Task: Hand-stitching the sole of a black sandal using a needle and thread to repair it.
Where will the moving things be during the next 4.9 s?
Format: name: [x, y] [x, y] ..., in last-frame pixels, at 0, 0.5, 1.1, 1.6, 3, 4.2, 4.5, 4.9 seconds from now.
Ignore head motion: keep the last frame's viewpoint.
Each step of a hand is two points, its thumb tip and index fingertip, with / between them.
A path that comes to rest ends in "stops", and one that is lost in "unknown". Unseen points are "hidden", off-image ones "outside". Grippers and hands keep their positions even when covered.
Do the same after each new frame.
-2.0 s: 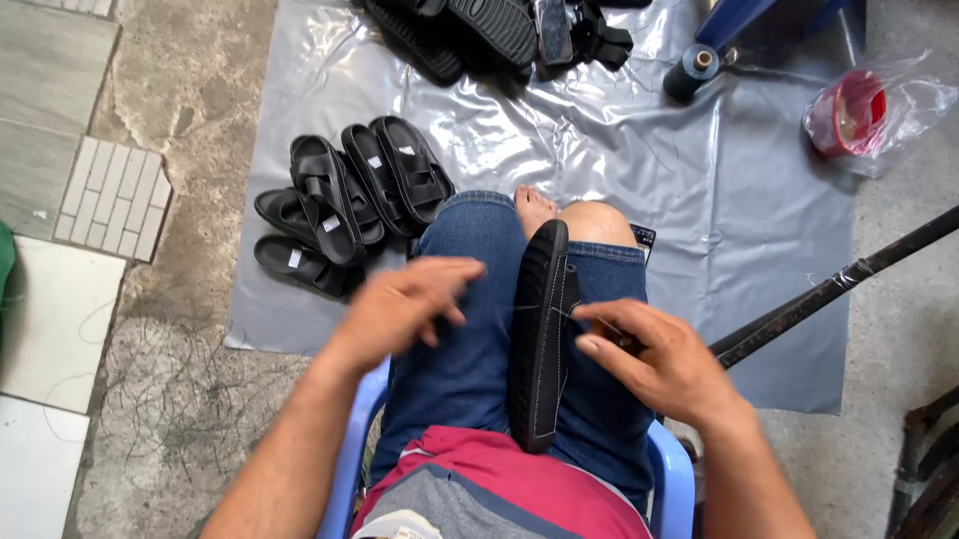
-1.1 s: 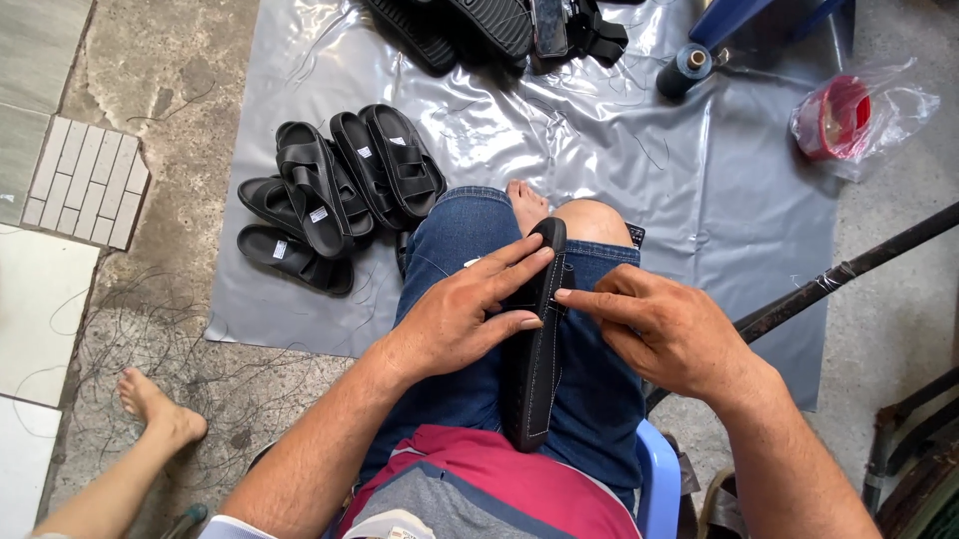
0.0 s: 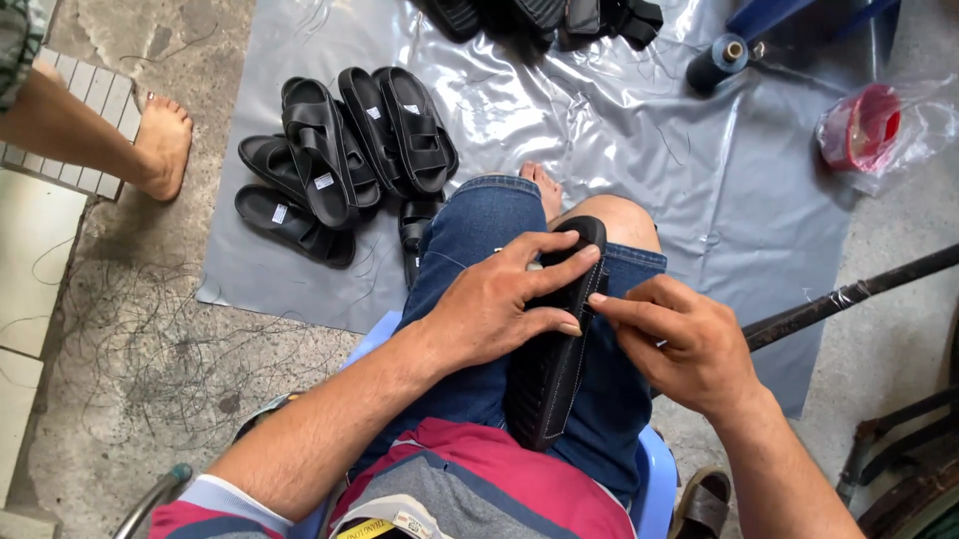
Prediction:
black sandal with white stitching: [557, 335] [561, 336] [561, 337] [560, 339] [579, 340] [564, 340] [562, 337] [568, 341]
stitching awl needle: [599, 308] [630, 314] [609, 311] [602, 301] [616, 301] [627, 302] [631, 307] [615, 342]
thin sewing thread: hidden hidden [573, 309] hidden [597, 318] [583, 287] [585, 286] [565, 299]
left hand: [580, 329]/[595, 248] [581, 330]/[583, 240] [564, 313]/[574, 304] [551, 308]/[606, 263] [584, 338]/[597, 330] [565, 346]/[575, 286] [548, 320]/[566, 287] [531, 321]/[537, 264]
right hand: [619, 319]/[597, 303] [619, 318]/[611, 289] [622, 328]/[601, 300] [645, 348]/[606, 291] [610, 323]/[619, 321] [593, 287]/[594, 274] [597, 284]/[600, 277] [592, 330]/[591, 321]

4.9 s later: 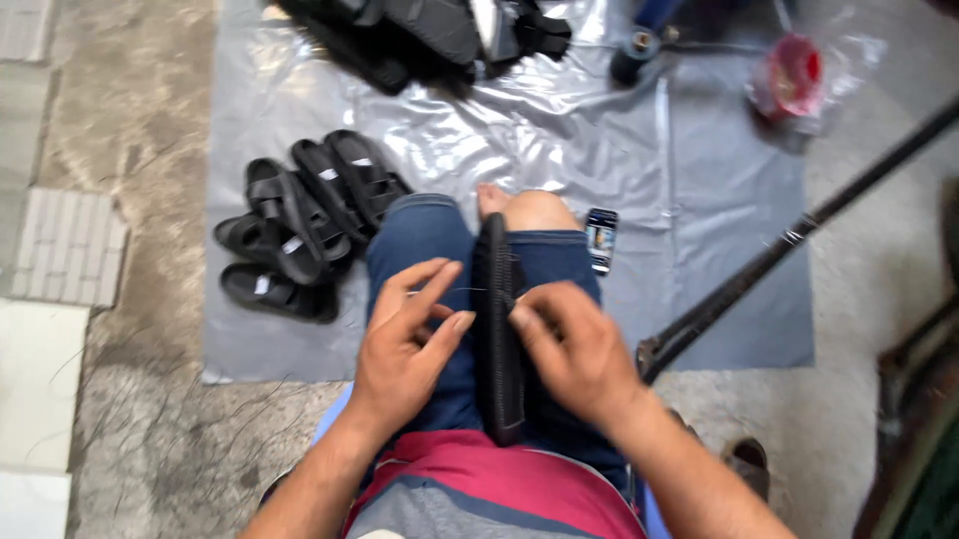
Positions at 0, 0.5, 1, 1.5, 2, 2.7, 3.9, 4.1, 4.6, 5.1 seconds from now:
black sandal with white stitching: [501, 329] [486, 310] [493, 331] [500, 324] [500, 324] [500, 324] [508, 311] stops
stitching awl needle: [542, 320] [528, 362] [536, 378] [567, 376] [662, 343] [565, 336] [571, 315] [571, 319] [581, 315] [521, 284]
thin sewing thread: [487, 292] [491, 342] [504, 366] [518, 344] [501, 314] [530, 313] [534, 301] [531, 303] hidden hidden
left hand: [461, 318]/[452, 266] [481, 357]/[457, 292] [492, 383]/[474, 329] [381, 323]/[402, 322] [292, 308]/[284, 279] [449, 323]/[451, 277] [516, 307]/[506, 244] [515, 300]/[507, 244] [499, 306]/[501, 247] [496, 306]/[501, 247]
right hand: [519, 314]/[518, 306] [503, 354]/[501, 317] [512, 377]/[510, 373] [543, 374]/[541, 372] [633, 337]/[638, 304] [540, 326]/[542, 311] [543, 308]/[547, 295] [543, 310]/[542, 297] [570, 331]/[553, 283] [558, 297]/[521, 275]

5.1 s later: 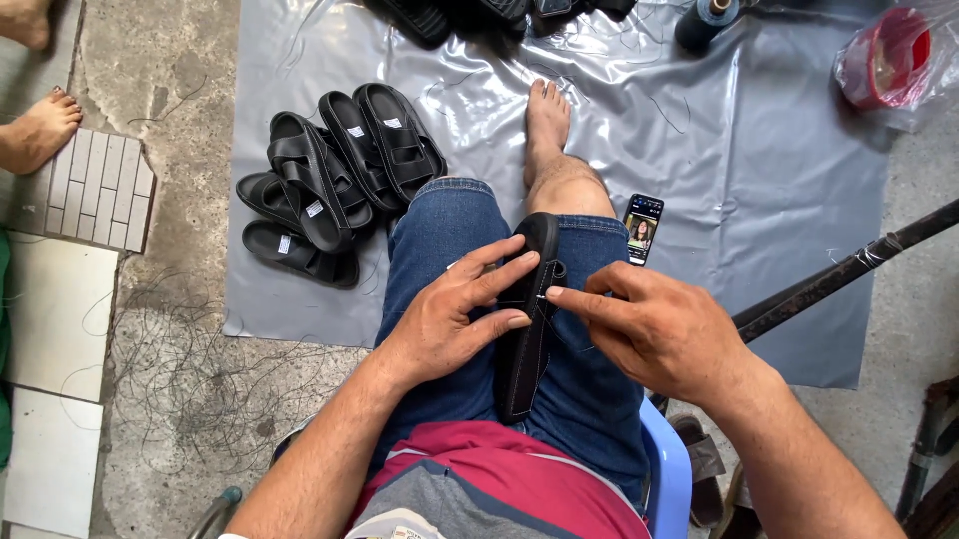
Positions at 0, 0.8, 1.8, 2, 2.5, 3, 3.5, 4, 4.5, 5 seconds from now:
stitching awl needle: [551, 299] [552, 302] [577, 302] [567, 299] [535, 292] [531, 292] [597, 287] [576, 324] [563, 330] hidden
thin sewing thread: hidden hidden hidden hidden [516, 310] [513, 295] [568, 297] [546, 310] [541, 318] [544, 319]
left hand: [521, 320]/[533, 257] [528, 320]/[537, 258] [547, 313]/[544, 241] [527, 309]/[514, 244] [508, 329]/[517, 324] [495, 307]/[533, 248] [543, 328]/[547, 260] [529, 310]/[541, 297] [526, 338]/[530, 328] [488, 317]/[513, 288]
right hand: [591, 318]/[552, 291] [594, 324]/[553, 290] [573, 300]/[567, 294] [577, 305]/[565, 290] [562, 312]/[543, 298] [567, 315]/[539, 291] [633, 325]/[603, 275] [555, 323]/[549, 304] [549, 327]/[551, 324] [682, 299]/[698, 254]

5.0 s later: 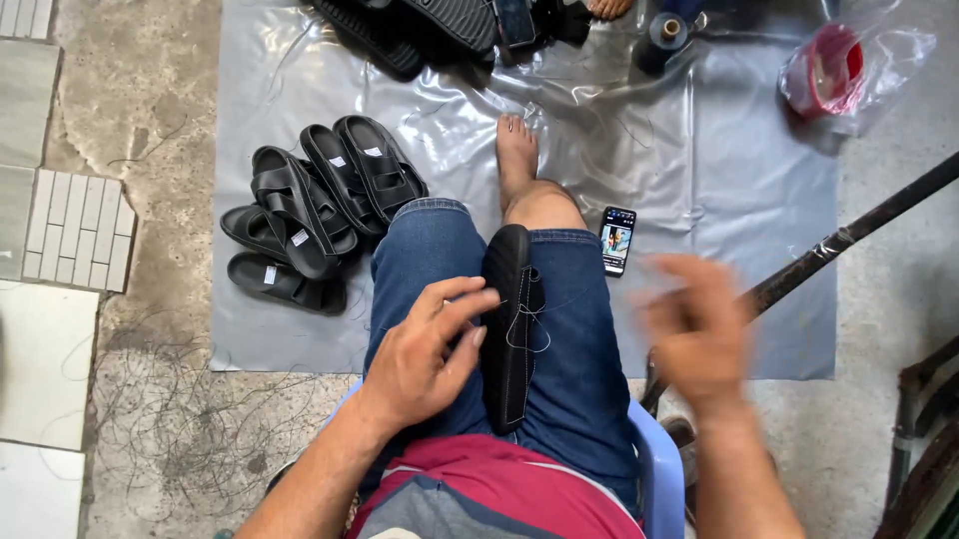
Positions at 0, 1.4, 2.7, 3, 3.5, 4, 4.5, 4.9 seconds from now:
stitching awl needle: hidden [571, 312] [536, 297] [539, 294] [528, 294] [547, 303] [552, 308] [556, 306]
thin sewing thread: [527, 328] [523, 301] hidden hidden hidden hidden hidden hidden
left hand: [475, 329]/[497, 299] [483, 322]/[501, 283] [515, 316]/[512, 253] [526, 315]/[520, 249] [520, 319]/[516, 249] [520, 322]/[527, 258] stops
right hand: [654, 301]/[664, 258] [538, 303]/[534, 289] [572, 312]/[532, 290] [569, 304]/[537, 288] [545, 301]/[533, 297] [548, 302]/[543, 295] stops

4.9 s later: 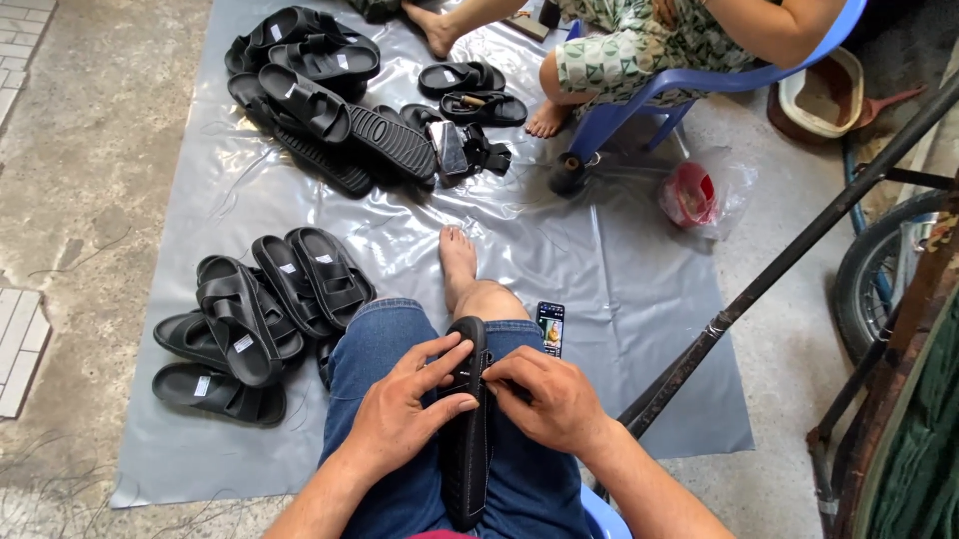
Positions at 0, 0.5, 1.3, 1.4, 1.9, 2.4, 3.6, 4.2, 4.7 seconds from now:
stitching awl needle: [501, 383] [499, 382] [475, 373] [475, 375] [477, 374] [510, 363] [514, 415] [516, 394] [500, 377]
thin sewing thread: hidden hidden hidden hidden [464, 375] [492, 378] [477, 421] [481, 399] [466, 367]
left hand: [471, 405]/[471, 347] [471, 402]/[471, 346] [441, 413]/[452, 409] [463, 399]/[473, 403] [447, 393]/[477, 335] [487, 408]/[482, 347] [468, 441]/[470, 433] [427, 404]/[440, 372] [439, 427]/[448, 381]
right hand: [495, 383]/[488, 375] [495, 383]/[489, 375] [500, 394]/[478, 368] [502, 396]/[479, 371] [512, 401]/[477, 370] [551, 394]/[510, 356] [485, 415]/[485, 417] [491, 386]/[485, 374] [473, 368]/[471, 359]

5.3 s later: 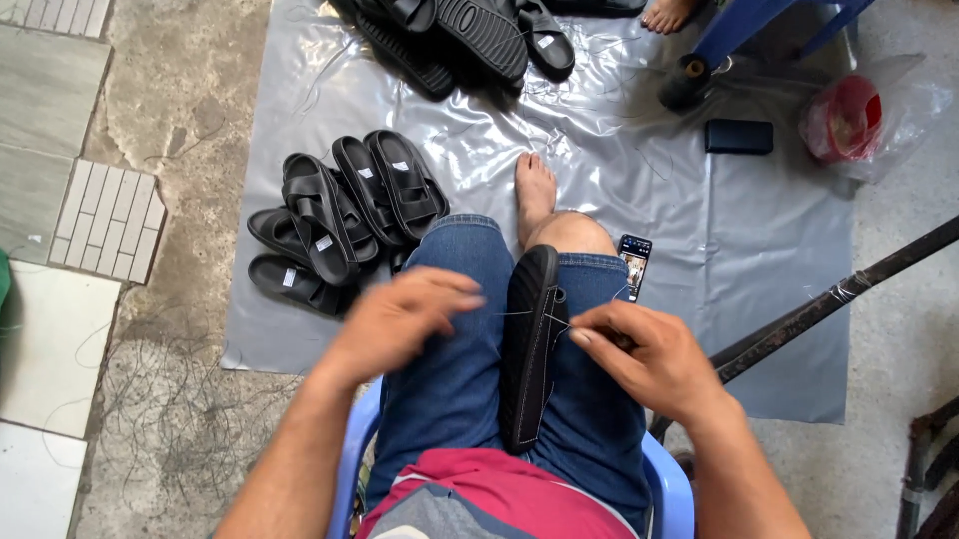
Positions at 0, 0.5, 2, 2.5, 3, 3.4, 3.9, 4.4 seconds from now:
stitching awl needle: [607, 335] [557, 312] [588, 307] [545, 298] [539, 301] [578, 293] [590, 306] [604, 321]
thin sewing thread: [527, 313] hidden hidden [505, 319] [525, 305] [554, 300] [558, 302] [562, 304]
left hand: [455, 299]/[476, 301] [528, 336]/[537, 269] [563, 331]/[565, 261] [475, 343]/[475, 347] [510, 312]/[505, 276] [501, 308]/[551, 266] [555, 312]/[563, 292] [547, 314]/[556, 307]
right hand: [579, 332]/[573, 324] [595, 327]/[561, 310] [575, 308]/[567, 301] [573, 319]/[547, 292] [569, 325]/[544, 296] [634, 333]/[583, 282] [622, 336]/[588, 288] [576, 312]/[570, 306]

